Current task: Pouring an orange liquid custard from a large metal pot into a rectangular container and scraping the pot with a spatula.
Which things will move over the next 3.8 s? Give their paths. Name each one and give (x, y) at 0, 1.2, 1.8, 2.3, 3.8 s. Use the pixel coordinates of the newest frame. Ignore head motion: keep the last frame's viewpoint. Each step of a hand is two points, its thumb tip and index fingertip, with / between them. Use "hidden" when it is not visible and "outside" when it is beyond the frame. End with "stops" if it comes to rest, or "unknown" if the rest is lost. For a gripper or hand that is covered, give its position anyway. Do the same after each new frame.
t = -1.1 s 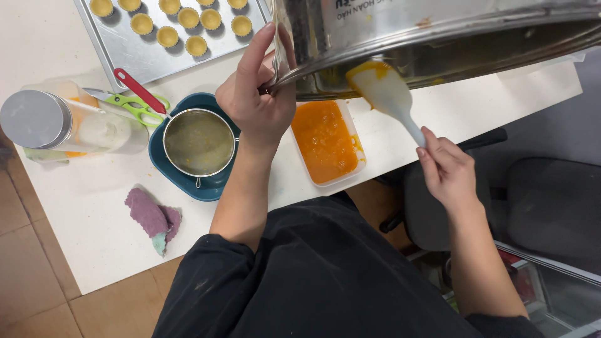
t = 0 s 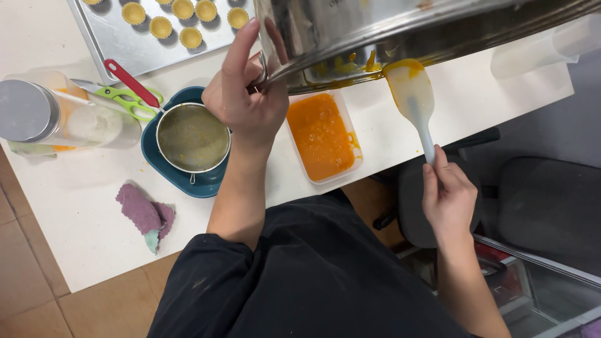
pale blue silicone spatula: (416, 105) (397, 105) (368, 116) (388, 136) (359, 137)
left hand: (275, 46)/(245, 21) (280, 64)/(263, 30) (294, 54)/(269, 27) (283, 46)/(250, 22) (281, 70)/(252, 66)
right hand: (428, 165)/(435, 146) (415, 163)/(421, 142) (396, 166)/(397, 146) (414, 178)/(419, 158) (395, 164)/(390, 149)

